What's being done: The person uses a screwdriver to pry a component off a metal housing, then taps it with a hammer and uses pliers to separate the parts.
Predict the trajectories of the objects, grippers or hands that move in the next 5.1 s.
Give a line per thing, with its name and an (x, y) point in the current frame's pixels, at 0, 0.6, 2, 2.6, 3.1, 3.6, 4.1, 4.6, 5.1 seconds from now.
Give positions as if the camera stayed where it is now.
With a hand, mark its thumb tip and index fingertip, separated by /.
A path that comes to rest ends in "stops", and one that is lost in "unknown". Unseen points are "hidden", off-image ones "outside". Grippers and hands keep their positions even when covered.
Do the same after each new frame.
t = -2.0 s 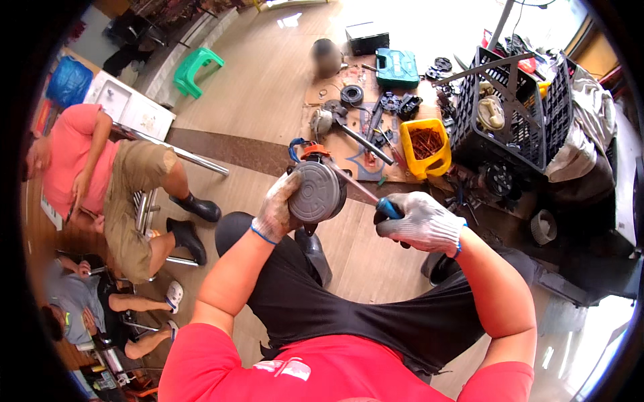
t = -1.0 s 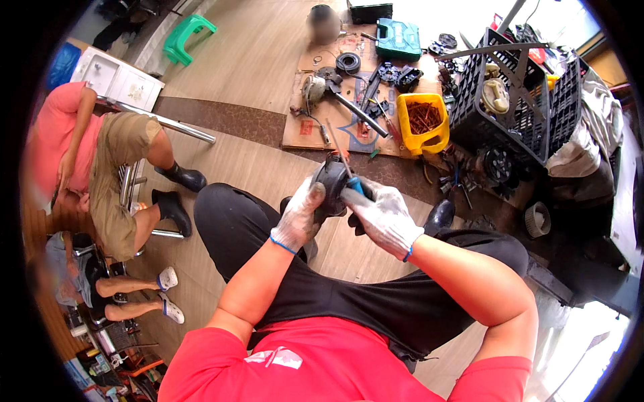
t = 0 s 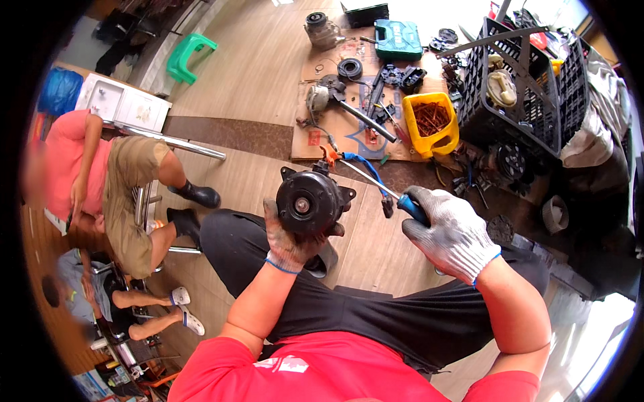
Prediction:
round metal motor with blue wire: (309, 203) (239, 103) (361, 182) stops
blue-handled screwdriver: (396, 197) (424, 107) (384, 187) (384, 183) (386, 184) (382, 180) (382, 181) (382, 179) (380, 174)
left hand: (259, 198)/(316, 175) (213, 82)/(244, 74) (364, 188)/(351, 176) (368, 190)/(357, 180) (368, 191)/(356, 180) (365, 191)/(355, 180) stops
right hand: (411, 221)/(415, 206) (436, 140)/(441, 119) (389, 199)/(393, 192) (391, 196)/(395, 187) (388, 192)/(395, 185) (384, 186)/(392, 186) (386, 187)/(393, 188) (387, 186)/(393, 186) (387, 178)/(392, 180)

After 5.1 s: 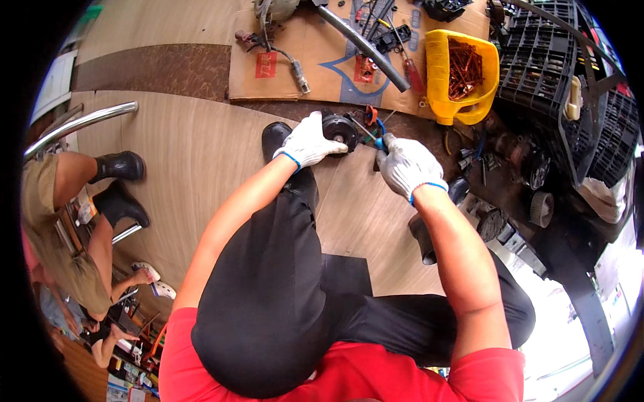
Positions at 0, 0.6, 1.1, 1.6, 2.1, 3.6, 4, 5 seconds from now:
round metal motor with blue wire: (339, 133) (343, 132) (346, 131) (341, 133) (341, 134) (347, 128) (335, 123) (324, 126)
blue-handled screwdriver: (375, 140) (372, 131) (379, 125) (376, 151) (377, 138) (369, 156) (377, 151) (378, 142)
left hand: (344, 149)/(320, 122) (348, 147)/(322, 120) (349, 147)/(324, 122) (346, 148)/(321, 122) (346, 149)/(320, 121) (349, 154)/(342, 106) (336, 142)/(327, 98) (327, 150)/(317, 103)
right hand: (387, 152)/(391, 149) (385, 134)/(388, 136) (388, 131)/(390, 133) (384, 167)/(389, 155) (387, 150)/(387, 138) (369, 175)/(374, 165) (380, 173)/(383, 161) (392, 163)/(394, 153)

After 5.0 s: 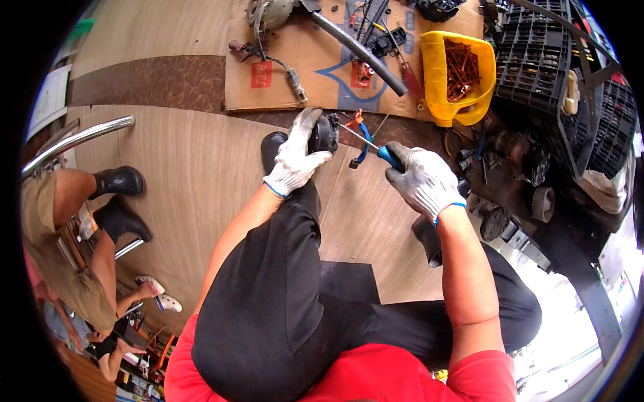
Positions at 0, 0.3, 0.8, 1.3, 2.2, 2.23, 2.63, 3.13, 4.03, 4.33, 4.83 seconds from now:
round metal motor with blue wire: (323, 134) (319, 132) (329, 132) (331, 141) (334, 150) (334, 150) (336, 148) (337, 147) (340, 151) stops
blue-handled screwdriver: (378, 149) (369, 150) (381, 152) (384, 147) (382, 161) (382, 161) (386, 153) (380, 130) (385, 149) (385, 149) (383, 160)
left hand: (327, 158)/(314, 111) (333, 148)/(307, 107) (337, 145)/(317, 112) (335, 145)/(317, 121) (337, 150)/(322, 124) (337, 150)/(322, 124) (339, 150)/(320, 124) (342, 147)/(317, 128) (345, 153)/(326, 138) stops
right hand: (394, 169)/(395, 159) (383, 172)/(387, 153) (387, 176)/(393, 150) (392, 169)/(396, 151) (394, 177)/(397, 168) (394, 177)/(397, 167) (395, 167)/(396, 159) (394, 133)/(401, 125) (391, 156)/(407, 161) (393, 156)/(405, 159) (384, 169)/(400, 183)

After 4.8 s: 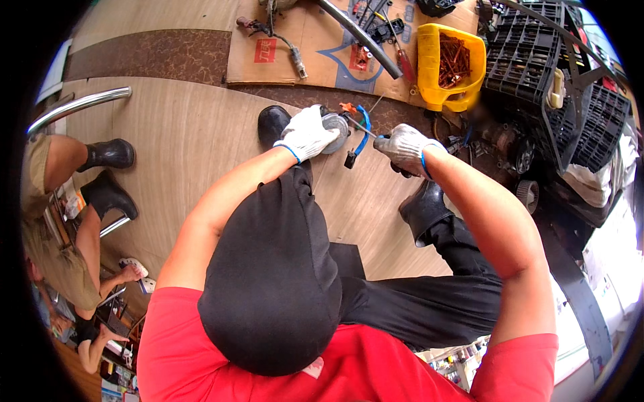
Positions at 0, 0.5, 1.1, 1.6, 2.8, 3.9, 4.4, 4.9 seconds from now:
blue-handled screwdriver: (376, 137) (377, 149) (375, 156) (385, 141) (383, 138) (380, 152) stops
right hand: (377, 145)/(391, 159) (382, 172)/(389, 175) (373, 173)/(385, 183) (388, 156)/(397, 153) (386, 151)/(396, 159) (378, 169)/(391, 173) stops

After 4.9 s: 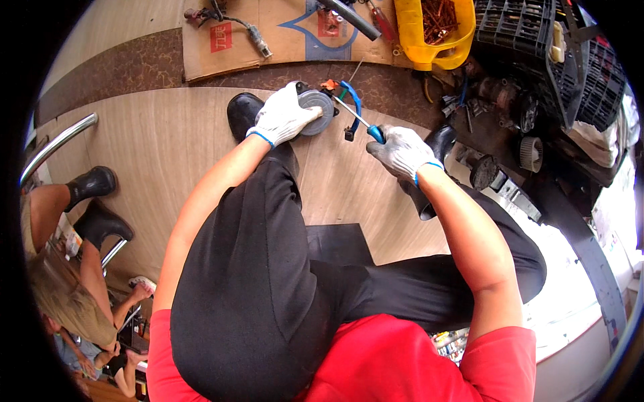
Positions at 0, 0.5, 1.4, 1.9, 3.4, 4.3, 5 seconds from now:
round metal motor with blue wire: (315, 110) (314, 108) (314, 106) (312, 100) (321, 93) (321, 99) (322, 102)
blue-handled screwdriver: (368, 127) (360, 127) (368, 118) (338, 126) (368, 110) (361, 106) (372, 95)
left hand: (321, 111)/(301, 88) (317, 108)/(300, 84) (319, 107)/(301, 83) (316, 101)/(295, 78) (321, 119)/(318, 80) (322, 124)/(316, 79) (322, 126)/(315, 80)
right hand: (373, 145)/(380, 148) (359, 145)/(370, 162) (370, 135)/(383, 138) (331, 139)/(340, 161) (367, 137)/(376, 116) (372, 123)/(371, 112) (385, 106)/(385, 96)

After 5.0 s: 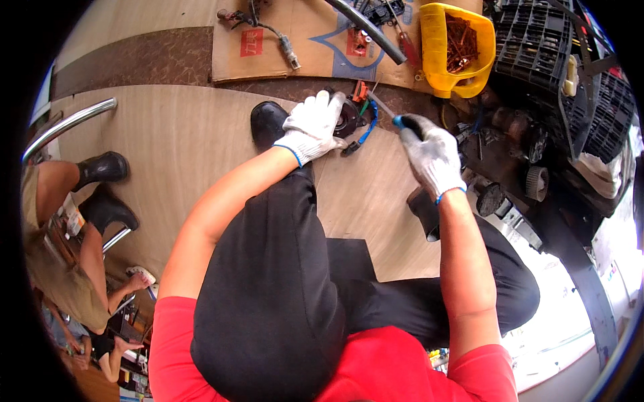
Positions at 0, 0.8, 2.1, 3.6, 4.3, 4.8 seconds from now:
round metal motor with blue wire: (344, 119) (342, 117) (340, 116) (330, 110) stops
blue-handled screwdriver: (393, 118) (385, 126) (388, 103) (384, 123) (395, 107) (362, 61)
metal hammer with black grip: (357, 19) (357, 19) (357, 19) (358, 17) (409, 20) (530, 168)
left hand: (341, 142)/(339, 96) (341, 140)/(339, 95) (339, 141)/(340, 94) (393, 131)/(397, 118) (406, 117)/(398, 103) (383, 75)/(374, 59)
right hand: (405, 130)/(405, 120) (396, 136)/(395, 128) (404, 110)/(401, 108) (402, 56)/(413, 54) (413, 53)/(421, 61) (529, 150)/(533, 135)

